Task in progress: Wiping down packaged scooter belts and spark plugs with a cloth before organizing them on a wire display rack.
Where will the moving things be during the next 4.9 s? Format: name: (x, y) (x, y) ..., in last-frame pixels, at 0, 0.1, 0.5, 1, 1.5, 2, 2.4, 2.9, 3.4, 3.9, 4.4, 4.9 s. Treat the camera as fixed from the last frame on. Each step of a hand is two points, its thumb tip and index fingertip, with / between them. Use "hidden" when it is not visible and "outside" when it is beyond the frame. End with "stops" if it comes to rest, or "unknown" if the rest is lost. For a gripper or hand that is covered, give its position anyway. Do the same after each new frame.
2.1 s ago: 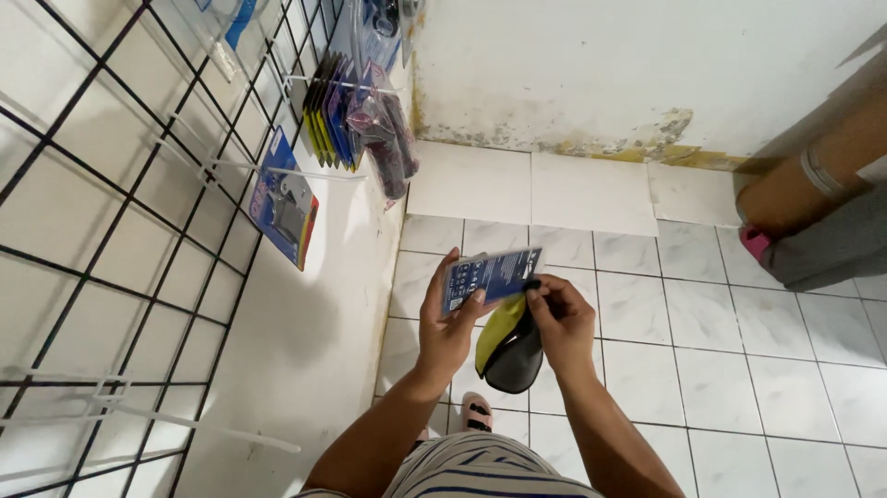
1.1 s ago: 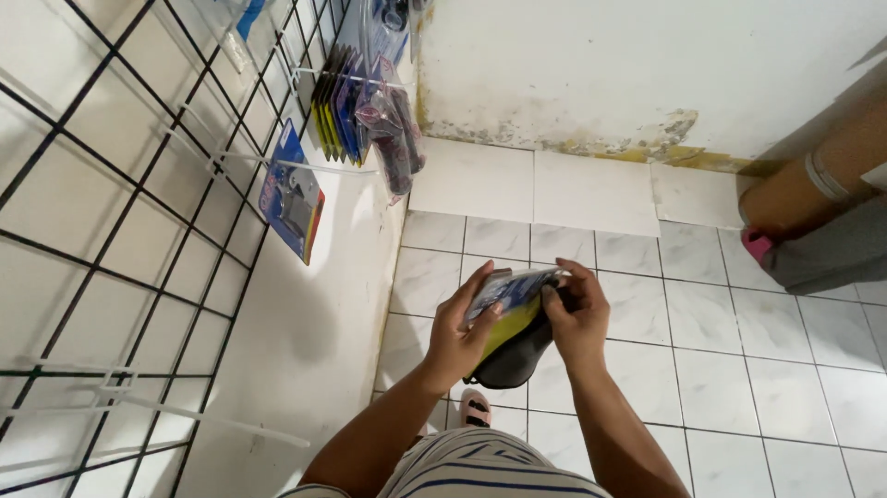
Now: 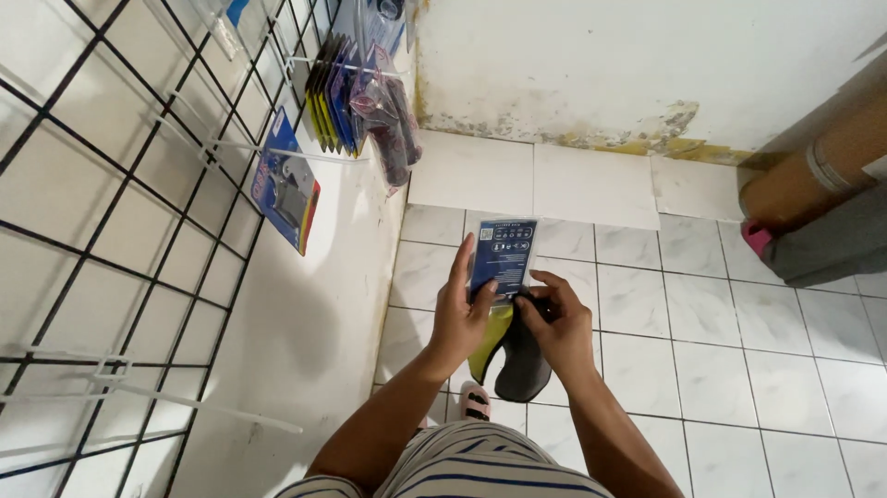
blue blister pack with light bulb: (502, 263) (505, 265) (513, 282) (495, 264) (516, 282) (502, 273) (506, 278) (510, 282) (496, 270) (510, 299) (496, 255) (475, 266)
yellow and gray cloth: (511, 347) (516, 342) (528, 325) (512, 332) (533, 327) (516, 340) (525, 328) (519, 345) (515, 329) (534, 344) (521, 300) (486, 351)
left hand: (497, 284)/(471, 233) (497, 286)/(477, 239) (501, 306)/(492, 261) (485, 286)/(463, 245) (506, 302)/(497, 259) (491, 298)/(472, 251) (496, 300)/(477, 253) (503, 303)/(484, 256) (486, 295)/(458, 251) (495, 320)/(494, 269) (492, 303)/(447, 230) (474, 285)/(462, 268)
right hand: (515, 304)/(530, 275) (517, 301)/(535, 268) (540, 268)/(567, 229) (506, 300)/(526, 264) (552, 256)/(579, 223) (521, 286)/(549, 248) (528, 280)/(557, 246) (533, 285)/(572, 247) (513, 310)/(542, 276) (547, 279)/(566, 252) (542, 267)/(556, 259) (506, 289)/(527, 269)

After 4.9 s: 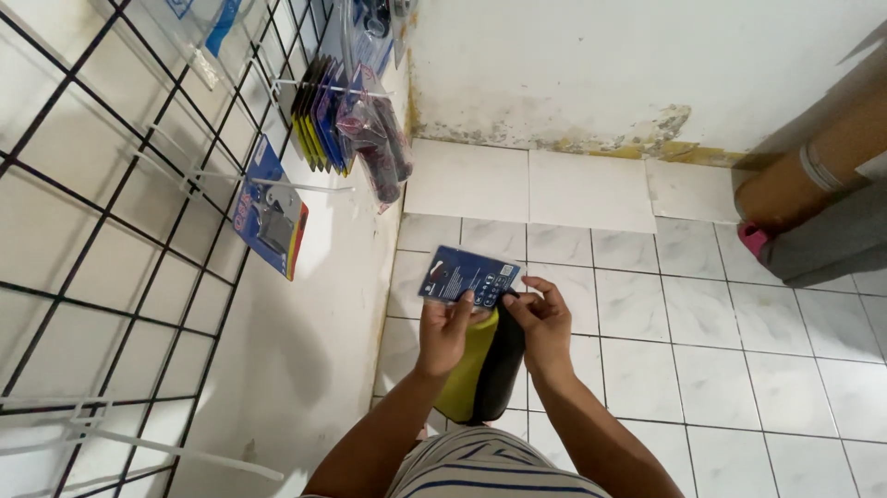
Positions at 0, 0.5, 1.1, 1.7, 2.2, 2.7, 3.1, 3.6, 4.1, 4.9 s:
blue blister pack with light bulb: (471, 278) (473, 276) (476, 282) (478, 293) (497, 321) (475, 298) (490, 293) (496, 296) stops
yellow and gray cloth: (484, 364) (501, 328) (492, 352) (514, 341) (531, 351) (511, 341) (534, 362) (490, 347) (482, 324) (486, 324)
left hand: (470, 297)/(459, 280) (470, 295)/(461, 275) (474, 301)/(469, 283) (479, 311)/(467, 286) (482, 334)/(478, 304) (474, 287)/(472, 256) (464, 268)/(488, 256) (449, 285)/(475, 254) (456, 266)/(490, 255) (466, 286)/(498, 257)
right hand: (502, 301)/(523, 280) (498, 309)/(520, 284) (505, 302)/(530, 276) (528, 300)/(550, 270) (513, 306)/(534, 268) (504, 306)/(517, 280) (564, 309)/(565, 283) (488, 284)/(502, 290) (451, 342)/(466, 278) (463, 334)/(470, 278)

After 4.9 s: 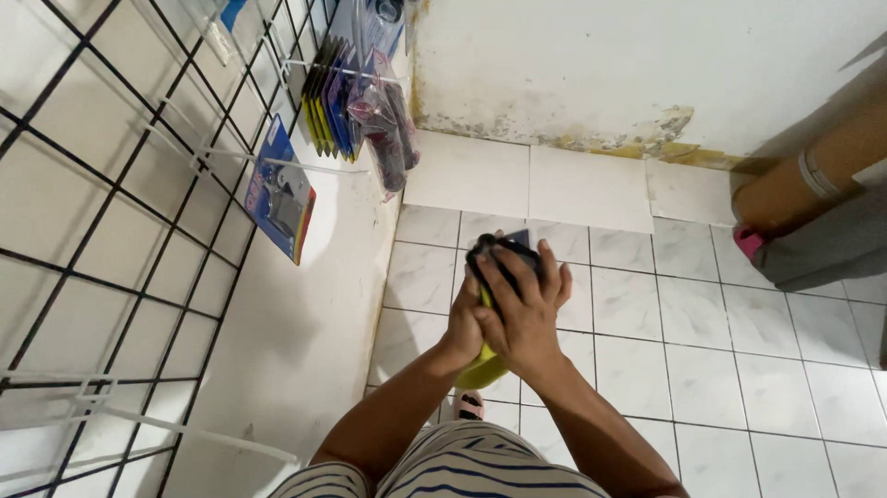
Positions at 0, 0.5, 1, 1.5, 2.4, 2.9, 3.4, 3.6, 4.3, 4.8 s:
blue blister pack with light bulb: (504, 275) (504, 264) (494, 258) (481, 256) (491, 273) (471, 252) (471, 248) (464, 242) (495, 274) (493, 274)
yellow and gray cloth: (492, 302) (495, 300) (488, 303) (483, 318) (488, 304) (499, 337) (481, 329) (474, 318) (504, 298) (499, 275)
left hand: (472, 265)/(505, 236) (467, 245)/(496, 239) (447, 237)/(474, 262) (441, 235)/(471, 211) (453, 244)/(485, 232) (429, 235)/(464, 212) (430, 236)/(462, 211) (423, 240)/(441, 213) (461, 265)/(487, 253) (469, 287)/(490, 270)
right hand: (468, 312)/(476, 256) (471, 319)/(488, 259) (465, 328)/(472, 271) (471, 351)/(468, 308) (478, 311)/(486, 258) (503, 323)/(491, 293) (507, 323)/(493, 292) (470, 343)/(471, 301) (468, 308)/(482, 249) (470, 306)/(470, 259)

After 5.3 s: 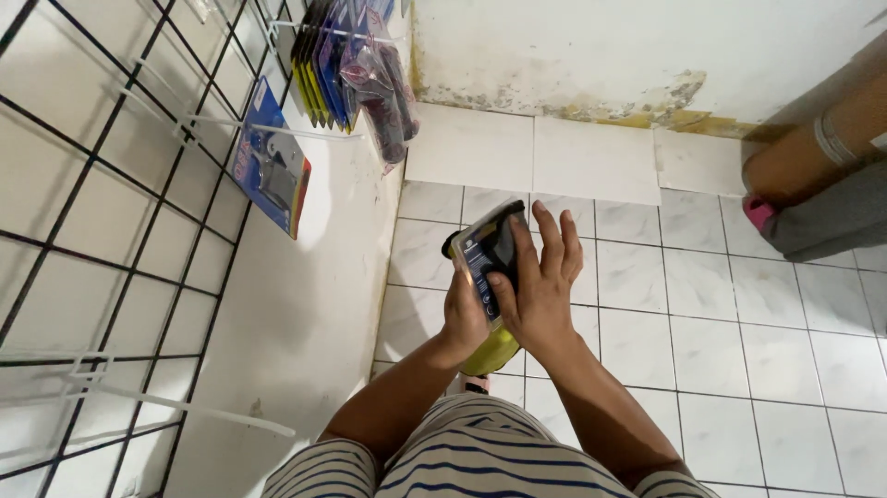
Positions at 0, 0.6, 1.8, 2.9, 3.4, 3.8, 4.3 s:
blue blister pack with light bulb: (489, 263) (495, 250) (469, 230) (463, 236) (465, 233) (471, 231) (480, 239)
yellow and gray cloth: (496, 290) (494, 293) (485, 308) (494, 300) (497, 291) (500, 285) (508, 303)
left hand: (460, 273)/(480, 245) (462, 255)/(479, 221) (426, 230)/(458, 183) (427, 242)/(440, 194) (429, 246)/(444, 194) (450, 253)/(449, 201) (461, 258)/(465, 196)
right hand: (484, 276)/(507, 219) (519, 274)/(528, 274) (502, 311)/(498, 284) (477, 312)/(501, 269) (496, 311)/(507, 274) (493, 315)/(488, 298) (523, 282)/(520, 270)

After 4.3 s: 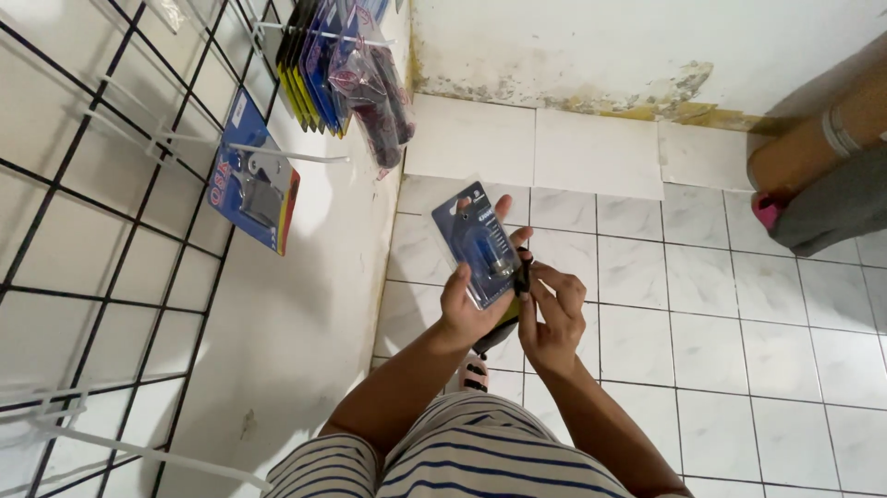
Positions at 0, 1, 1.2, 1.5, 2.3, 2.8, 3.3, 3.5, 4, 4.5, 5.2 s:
blue blister pack with light bulb: (478, 243) (493, 253) (509, 276) (471, 246) (503, 275) (508, 284) (495, 257) (498, 257) (489, 260) (484, 264) (500, 270)
yellow and gray cloth: (507, 308) (502, 321) (518, 315) (502, 312) (520, 304) (539, 276) (510, 297) (505, 299) (501, 300) (523, 294) (508, 305)
left hand: (459, 264)/(463, 199) (484, 272)/(452, 219) (500, 294)/(471, 235) (464, 267)/(426, 215) (496, 297)/(467, 234) (493, 304)/(484, 231) (498, 292)/(435, 220) (496, 292)/(456, 223) (483, 293)/(450, 219) (475, 293)/(437, 221) (493, 304)/(454, 226)
right hand: (524, 287)/(520, 275) (527, 287)/(530, 266) (547, 258)/(556, 240) (511, 300)/(515, 285) (536, 268)/(543, 254) (546, 258)/(561, 258) (534, 272)/(570, 236) (533, 267)/(564, 230) (535, 271)/(561, 226) (596, 256)/(606, 223) (532, 279)/(537, 261)

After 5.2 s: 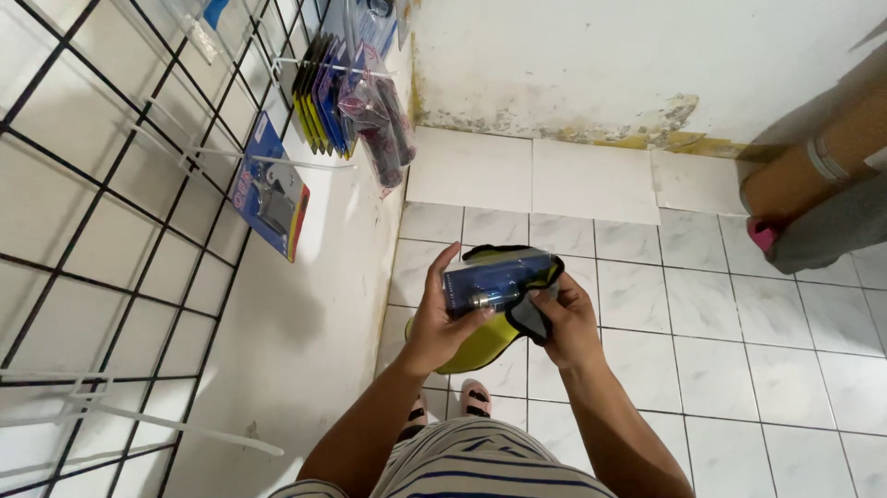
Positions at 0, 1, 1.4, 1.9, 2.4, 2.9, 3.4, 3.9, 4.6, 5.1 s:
blue blister pack with light bulb: (499, 284) (486, 262) (484, 264) (485, 262) (487, 264) (487, 266) (491, 271) (491, 276) stops
yellow and gray cloth: (507, 318) (515, 281) (519, 283) (517, 283) (520, 287) (517, 291) (511, 310) (511, 319) (511, 324) (504, 335)
left hand: (493, 315)/(456, 242) (486, 297)/(446, 255) (488, 299)/(461, 260) (490, 296)/(464, 256) (489, 298)/(466, 259) (488, 302)/(468, 263) (487, 302)/(465, 263) (487, 308)/(465, 272) (483, 313)/(434, 253) (483, 310)/(429, 250)
right hand: (530, 293)/(534, 276) (507, 293)/(548, 245) (527, 278)/(558, 238) (531, 278)/(572, 234) (528, 283)/(577, 238) (529, 286)/(571, 242) (512, 301)/(556, 254) (506, 315)/(549, 264) (509, 315)/(555, 265) (502, 327)/(548, 275)

